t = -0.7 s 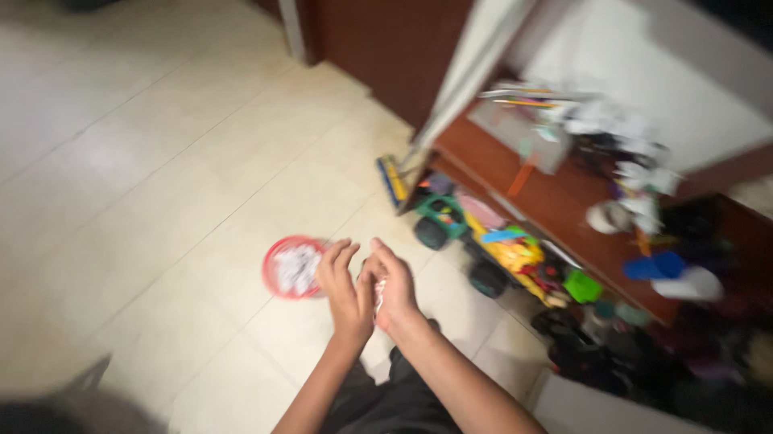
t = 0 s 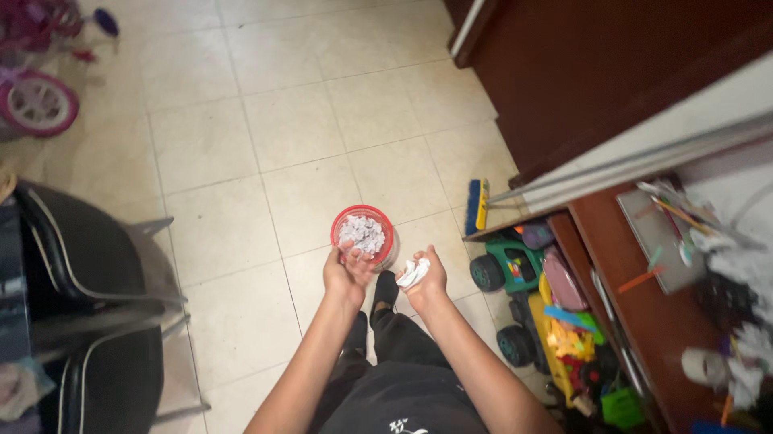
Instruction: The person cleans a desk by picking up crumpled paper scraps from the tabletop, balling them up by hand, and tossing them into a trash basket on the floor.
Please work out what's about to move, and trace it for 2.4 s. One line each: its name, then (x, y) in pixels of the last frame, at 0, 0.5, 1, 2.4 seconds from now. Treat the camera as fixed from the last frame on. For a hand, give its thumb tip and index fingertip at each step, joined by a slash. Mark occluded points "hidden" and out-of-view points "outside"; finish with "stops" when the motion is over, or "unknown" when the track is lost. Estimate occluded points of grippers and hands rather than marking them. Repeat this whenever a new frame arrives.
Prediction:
crumpled white paper wad: (414, 272) (426, 255) hidden hidden
left hand: (333, 250)/(348, 246) (344, 262)/(357, 256) (348, 227)/(357, 223) (660, 409)/(678, 418)
right hand: (432, 245)/(419, 259) (442, 236)/(427, 245) (436, 241)/(433, 246) outside

